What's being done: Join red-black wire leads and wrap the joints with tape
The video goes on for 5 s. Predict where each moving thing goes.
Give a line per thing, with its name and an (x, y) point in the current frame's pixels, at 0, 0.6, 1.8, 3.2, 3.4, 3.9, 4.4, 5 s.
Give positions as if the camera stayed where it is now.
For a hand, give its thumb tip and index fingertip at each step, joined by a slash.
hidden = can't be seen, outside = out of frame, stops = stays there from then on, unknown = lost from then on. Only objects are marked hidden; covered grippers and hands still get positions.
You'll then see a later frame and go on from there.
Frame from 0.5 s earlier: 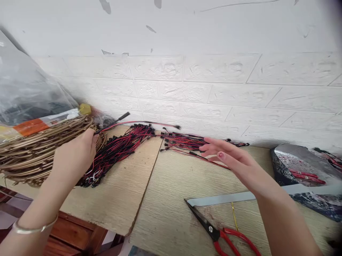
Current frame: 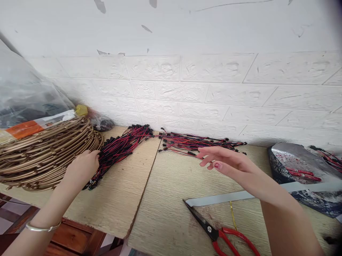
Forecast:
red-black wire lead: (192, 154) (192, 154) (188, 160) (173, 171) (170, 179) (173, 170) (187, 177) (195, 178)
left hand: (97, 155)/(100, 155) (115, 153)/(108, 157) (169, 160)/(172, 142) (168, 176)/(167, 185) (172, 178)/(175, 188) (169, 185)/(171, 188) (183, 188)/(180, 205) (186, 197)/(189, 208)
right hand: (212, 162)/(200, 153) (224, 149)/(221, 150) (207, 160)/(200, 164) (196, 149)/(193, 153) (194, 150)/(196, 154) (214, 130)/(217, 130) (172, 189)/(164, 195) (189, 172)/(182, 178)

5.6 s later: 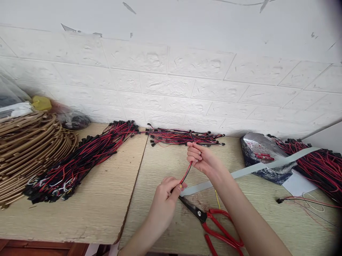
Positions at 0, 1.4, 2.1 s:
red-black wire lead: (190, 166) (181, 164) (161, 153)
left hand: (182, 184)/(188, 190) (186, 191)/(190, 183) (156, 181)/(158, 167)
right hand: (189, 142)/(190, 145) (178, 142)/(172, 147) (230, 241)/(217, 225)

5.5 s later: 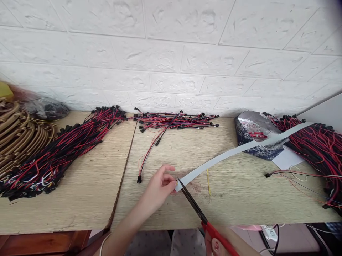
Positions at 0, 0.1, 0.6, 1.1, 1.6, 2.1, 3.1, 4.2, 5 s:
red-black wire lead: (153, 142) (153, 142) (153, 142) (153, 142) (153, 142) (153, 142) (153, 146) (164, 155) (171, 139)
red-handled scissors: hidden hidden hidden (206, 219) (204, 208) (198, 201) stops
small grey tape piece: hidden hidden hidden hidden (166, 178) (167, 177) (185, 167) (171, 126) (164, 102)
left hand: (178, 183)/(175, 172) (178, 183)/(175, 172) (177, 181)/(175, 171) (176, 180)/(174, 170) (166, 173)/(163, 165) (166, 172)/(164, 164) (139, 168)/(141, 170) (158, 166)/(161, 160) (175, 171)/(175, 174)

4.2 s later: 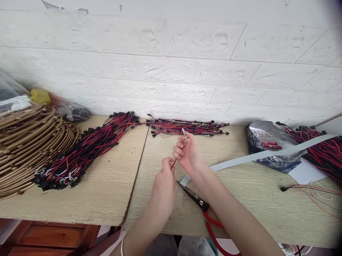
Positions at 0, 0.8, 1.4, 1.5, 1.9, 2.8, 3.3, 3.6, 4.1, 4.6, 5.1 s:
red-black wire lead: (175, 159) (183, 144) (173, 149) (172, 148) (171, 150) (176, 153) (182, 164) (182, 172) (182, 169) (165, 159) (172, 160)
small grey tape piece: (184, 132) (178, 110) (158, 125) (156, 128) (182, 172) (191, 155) (202, 152) (201, 154) (192, 135) (199, 146) (177, 156)
left hand: (170, 169)/(173, 163) (188, 175)/(187, 178) (186, 184)/(185, 164) (186, 182)/(184, 162) (186, 178)/(179, 157) (189, 188)/(184, 158) (181, 170)/(191, 170) (181, 172)/(188, 176) (182, 170)/(187, 173) (167, 157)/(169, 163) (173, 158)/(176, 166)
right hand: (187, 131)/(184, 138) (177, 109)/(180, 119) (160, 124)/(160, 129) (161, 126)/(162, 128) (185, 168)/(181, 181) (192, 154)/(180, 175) (199, 149)/(189, 181) (199, 153)/(195, 183) (192, 136)/(200, 167) (202, 138)/(198, 144) (180, 155)/(177, 161)

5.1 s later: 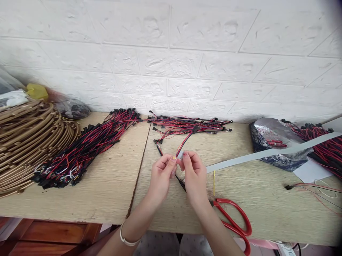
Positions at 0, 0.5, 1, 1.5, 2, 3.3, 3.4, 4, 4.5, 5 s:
red-black wire lead: (175, 158) (177, 159) (178, 161) (179, 164) (182, 163) (181, 166) (181, 168) (180, 164) (177, 159) (180, 162)
small grey tape piece: (181, 154) (180, 156) (182, 159) (182, 165) (186, 162) (219, 144) (223, 139) (226, 126) (200, 151) (187, 154)
left hand: (178, 157)/(180, 165) (180, 157)/(181, 167) (182, 161)/(179, 170) (183, 164)/(179, 172) (186, 164)/(187, 169) (184, 165)/(186, 171) (184, 168)/(186, 173) (183, 164)/(184, 167) (179, 159)/(180, 164) (183, 161)/(184, 168)
right hand: (184, 153)/(181, 159) (184, 154)/(181, 163) (185, 158)/(182, 158) (183, 161)/(183, 162) (187, 158)/(185, 160) (219, 143)/(197, 139) (221, 139)/(198, 137) (225, 123)/(198, 124) (202, 151)/(201, 153) (188, 154)/(186, 159)

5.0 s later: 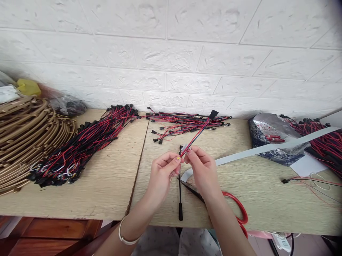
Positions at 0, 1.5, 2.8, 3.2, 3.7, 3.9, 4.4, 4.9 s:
red-black wire lead: (179, 158) (178, 159) (185, 165) (184, 165) (185, 163) (186, 164) stops
small grey tape piece: (185, 150) (184, 153) (189, 161) (190, 163) (192, 159) (193, 159) (193, 161) (191, 161)
left hand: (182, 157)/(182, 164) (179, 161)/(178, 165) (186, 166)/(183, 173) (186, 164)/(185, 173) (184, 164)/(186, 173) (184, 165)/(187, 174) (187, 164)/(186, 173) (185, 167)/(186, 177)
right hand: (187, 150)/(184, 155) (186, 157)/(184, 157) (190, 163)/(190, 159) (187, 166)/(188, 162) (188, 163)/(187, 164) (188, 162)/(188, 165) (192, 163)/(192, 162) (191, 161)/(192, 164)

